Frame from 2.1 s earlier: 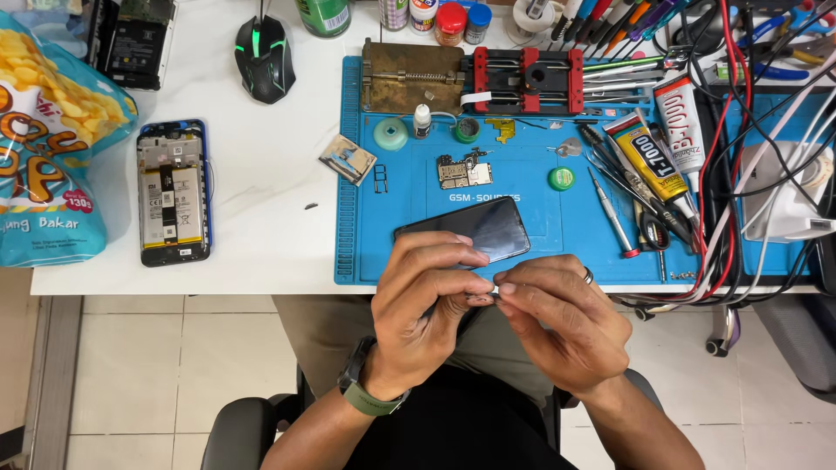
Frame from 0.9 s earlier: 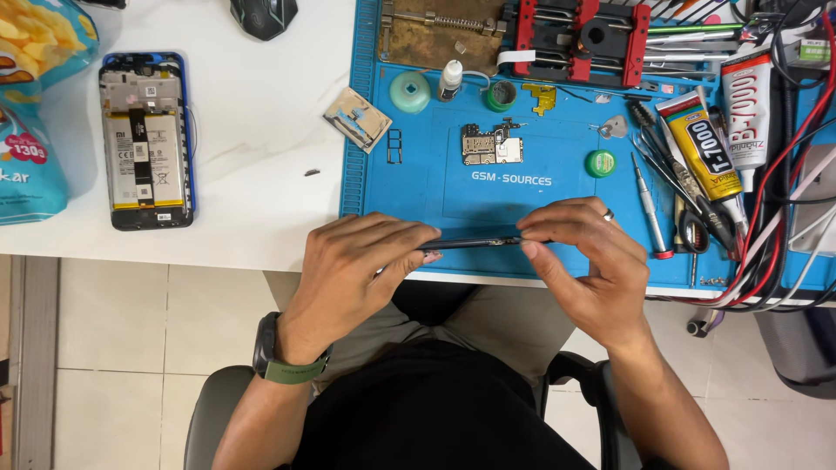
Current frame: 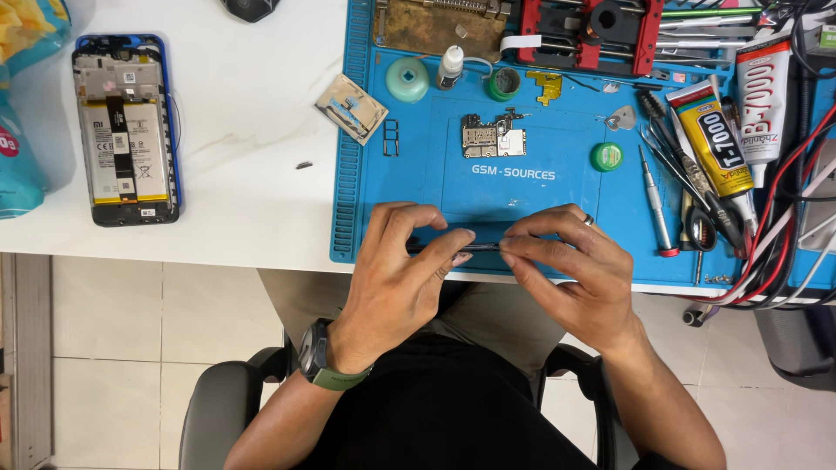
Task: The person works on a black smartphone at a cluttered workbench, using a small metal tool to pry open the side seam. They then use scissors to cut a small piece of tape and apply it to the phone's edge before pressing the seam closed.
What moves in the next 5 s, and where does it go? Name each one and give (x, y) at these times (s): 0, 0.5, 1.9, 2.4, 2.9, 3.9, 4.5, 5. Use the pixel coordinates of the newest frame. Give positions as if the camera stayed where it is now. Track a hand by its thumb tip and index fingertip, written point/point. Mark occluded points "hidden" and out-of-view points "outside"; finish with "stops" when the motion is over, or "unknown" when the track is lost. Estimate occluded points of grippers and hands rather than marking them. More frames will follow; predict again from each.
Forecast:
left hand: (462, 248)/(469, 235) (464, 247)/(469, 236) (462, 243)/(470, 230) (464, 244)/(471, 231) (465, 250)/(469, 234) (487, 250)/(476, 243) (485, 252)/(475, 242) (477, 252)/(473, 244)
right hand: (506, 251)/(505, 247) (509, 253)/(508, 250) (519, 247)/(507, 242) (519, 249)/(506, 246) (510, 257)/(530, 253) (511, 258)/(509, 257) (507, 259)/(505, 254) (509, 259)/(503, 253)

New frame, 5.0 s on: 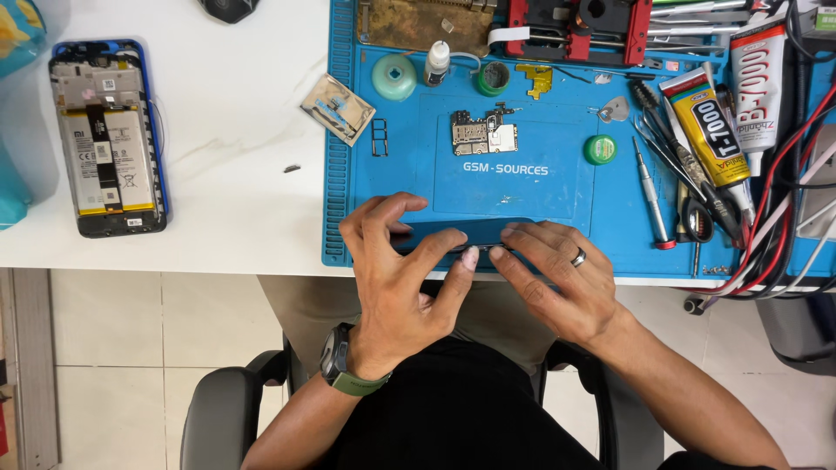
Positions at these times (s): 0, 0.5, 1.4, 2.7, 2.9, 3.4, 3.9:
right hand: (502, 256)/(497, 251) (496, 252)/(498, 248) (541, 248)/(541, 240) (496, 251)/(497, 241) (498, 248)/(499, 236) (496, 251)/(499, 243) (494, 258)/(506, 242)

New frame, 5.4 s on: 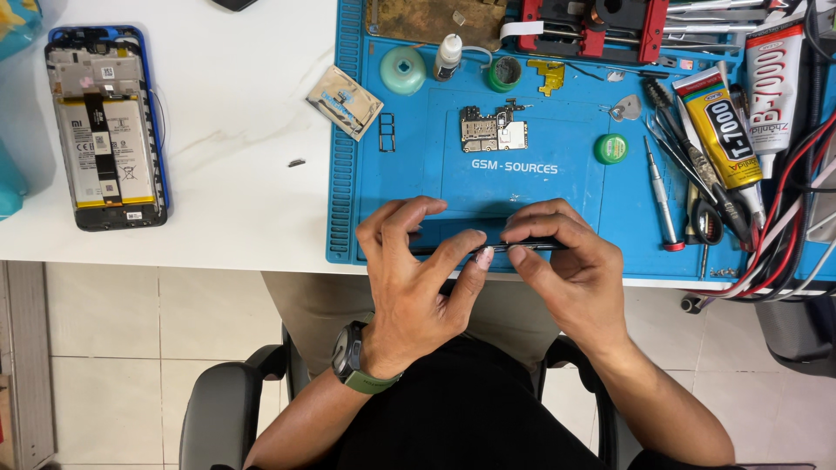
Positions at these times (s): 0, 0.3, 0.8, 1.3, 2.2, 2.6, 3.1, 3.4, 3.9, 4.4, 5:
black smartphone: (483, 242) (484, 240) (482, 239) (482, 239) (522, 212) (541, 250) (526, 336) (536, 348) (540, 355) (531, 351) (539, 354)
left hand: (483, 251)/(482, 240) (489, 250)/(483, 241) (483, 251)/(485, 242) (473, 252)/(483, 241) (518, 271)/(518, 250) (557, 366)/(478, 262) (568, 362)/(575, 329) (573, 379)/(576, 340) (582, 400)/(592, 356) (579, 389)/(574, 345) (591, 385)/(590, 345)
right hand: (512, 248)/(506, 239) (508, 246)/(507, 239) (508, 251)/(506, 244) (505, 248)/(507, 242) (521, 303)/(539, 239) (572, 308)/(596, 267) (553, 362)/(606, 328) (558, 363)/(608, 351) (554, 381)/(602, 364) (545, 379)/(604, 353) (558, 372)/(611, 359)

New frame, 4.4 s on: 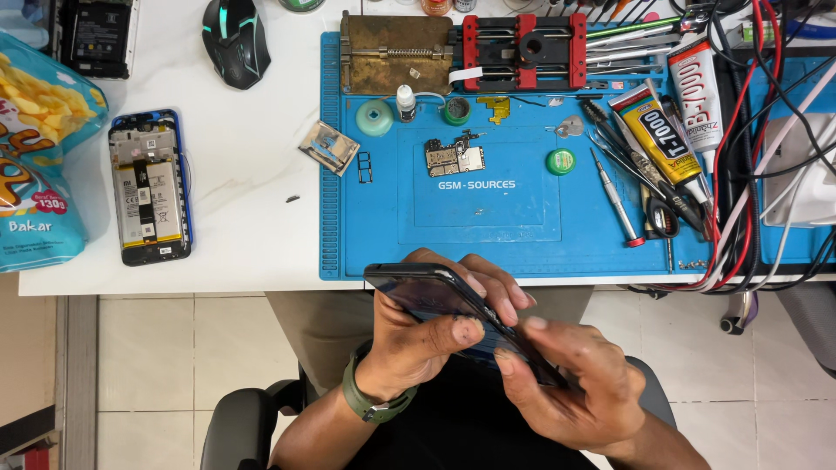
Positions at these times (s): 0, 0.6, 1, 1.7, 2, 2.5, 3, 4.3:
black smartphone: (468, 320) (471, 320) (472, 320) (475, 321) (470, 322) (468, 314) (474, 298) (490, 234)
left hand: (474, 324)/(475, 294) (483, 320)/(487, 293) (483, 321)/(492, 292) (469, 317)/(478, 288) (454, 310)/(467, 282) (453, 295)/(460, 213) (462, 276)/(445, 169) (437, 238)/(453, 229)
right hand: (503, 360)/(548, 328) (511, 350)/(547, 329) (511, 349)/(548, 328) (499, 376)/(547, 324) (494, 370)/(534, 341) (473, 375)/(507, 340) (472, 353)/(512, 327) (561, 239)/(557, 237)

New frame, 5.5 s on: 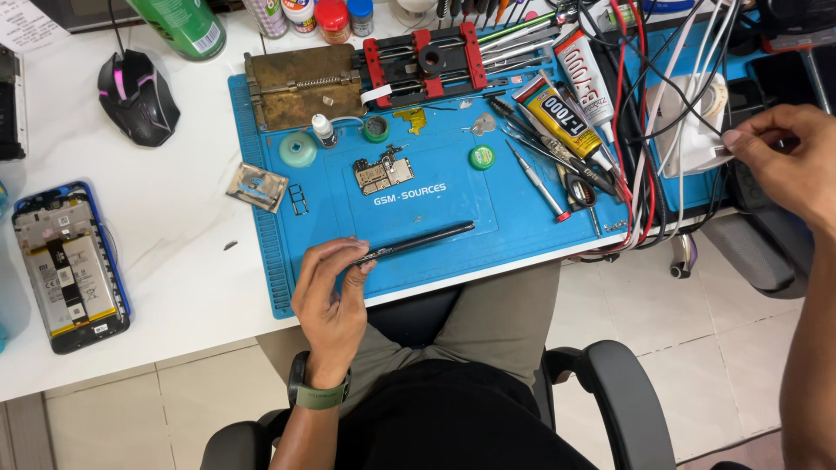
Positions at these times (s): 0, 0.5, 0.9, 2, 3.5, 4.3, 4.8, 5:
left hand: (365, 258)/(368, 251) (365, 260)/(366, 252) (365, 263)/(366, 253) (366, 261)/(367, 253) (365, 257)/(368, 248) (361, 278)/(378, 270) (338, 294)/(373, 280) (367, 295)/(385, 274)
right hand: (728, 132)/(734, 136) (727, 131)/(727, 129) (725, 132)/(721, 134) (722, 133)/(723, 142) (726, 129)/(726, 135) (725, 142)/(728, 143) (737, 143)/(731, 151) (740, 155)/(743, 159)

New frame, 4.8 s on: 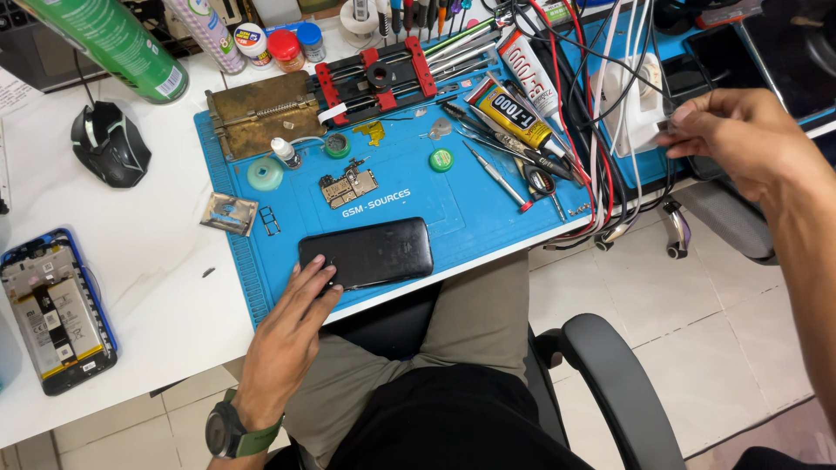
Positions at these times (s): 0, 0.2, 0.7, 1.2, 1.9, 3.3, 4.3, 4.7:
black-handled scissors: (534, 174) (534, 174) hidden hidden hidden (545, 173) (582, 247) (428, 295)
small piece of clear tape: (662, 128) (666, 127) (664, 131) (675, 134) (507, 245) (380, 257) (389, 247) (383, 251)
left hand: (311, 305)/(342, 287) (336, 303)/(350, 280) (593, 164)/(635, 140) (639, 130)/(669, 108) (499, 259)/(502, 250) (377, 268)/(369, 257) (390, 256)/(384, 244) (377, 267)/(374, 256)
right hand: (676, 116)/(673, 124) (680, 126)/(683, 130) (670, 135)/(670, 134) (683, 145)/(681, 145) (517, 242)/(514, 241) (553, 195)/(568, 161) (578, 283)/(561, 242) (421, 362)/(407, 284)

